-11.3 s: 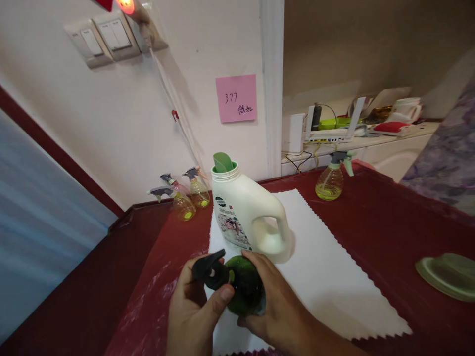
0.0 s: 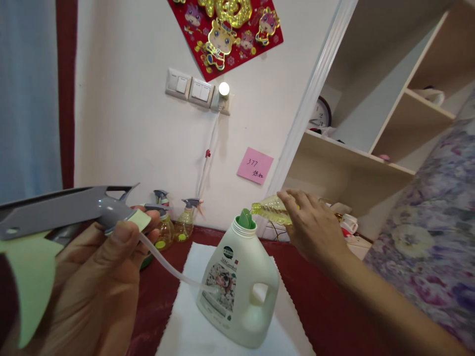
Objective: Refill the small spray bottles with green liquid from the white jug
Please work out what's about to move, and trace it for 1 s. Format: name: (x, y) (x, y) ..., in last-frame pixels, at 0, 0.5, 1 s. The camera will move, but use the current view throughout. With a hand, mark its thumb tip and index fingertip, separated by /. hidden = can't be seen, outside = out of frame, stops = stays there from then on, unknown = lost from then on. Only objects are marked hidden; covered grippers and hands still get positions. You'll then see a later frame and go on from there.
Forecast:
left hand: (140, 214)/(130, 233) (142, 219)/(131, 233) (138, 213)/(132, 218)

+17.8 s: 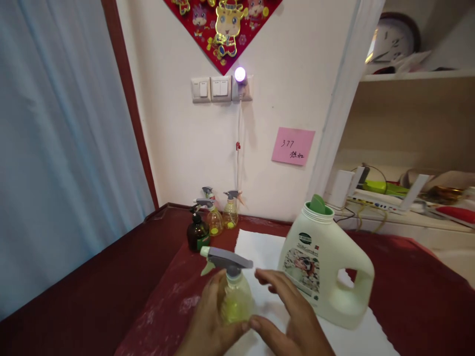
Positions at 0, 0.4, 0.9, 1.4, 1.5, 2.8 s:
clear yellow spray bottle: (236, 301) (239, 312) (237, 307) (236, 304) (237, 304) hidden
gray and green trigger spray head: (226, 260) (245, 275) (281, 244) (287, 271) (297, 277) outside
left hand: (247, 319)/(232, 272) (251, 338)/(246, 290) (246, 333)/(234, 277) stops
right hand: (258, 317)/(256, 278) (242, 291)/(238, 285) (264, 259)/(265, 252) (266, 272)/(269, 249) (267, 274)/(270, 251) outside/(386, 340)

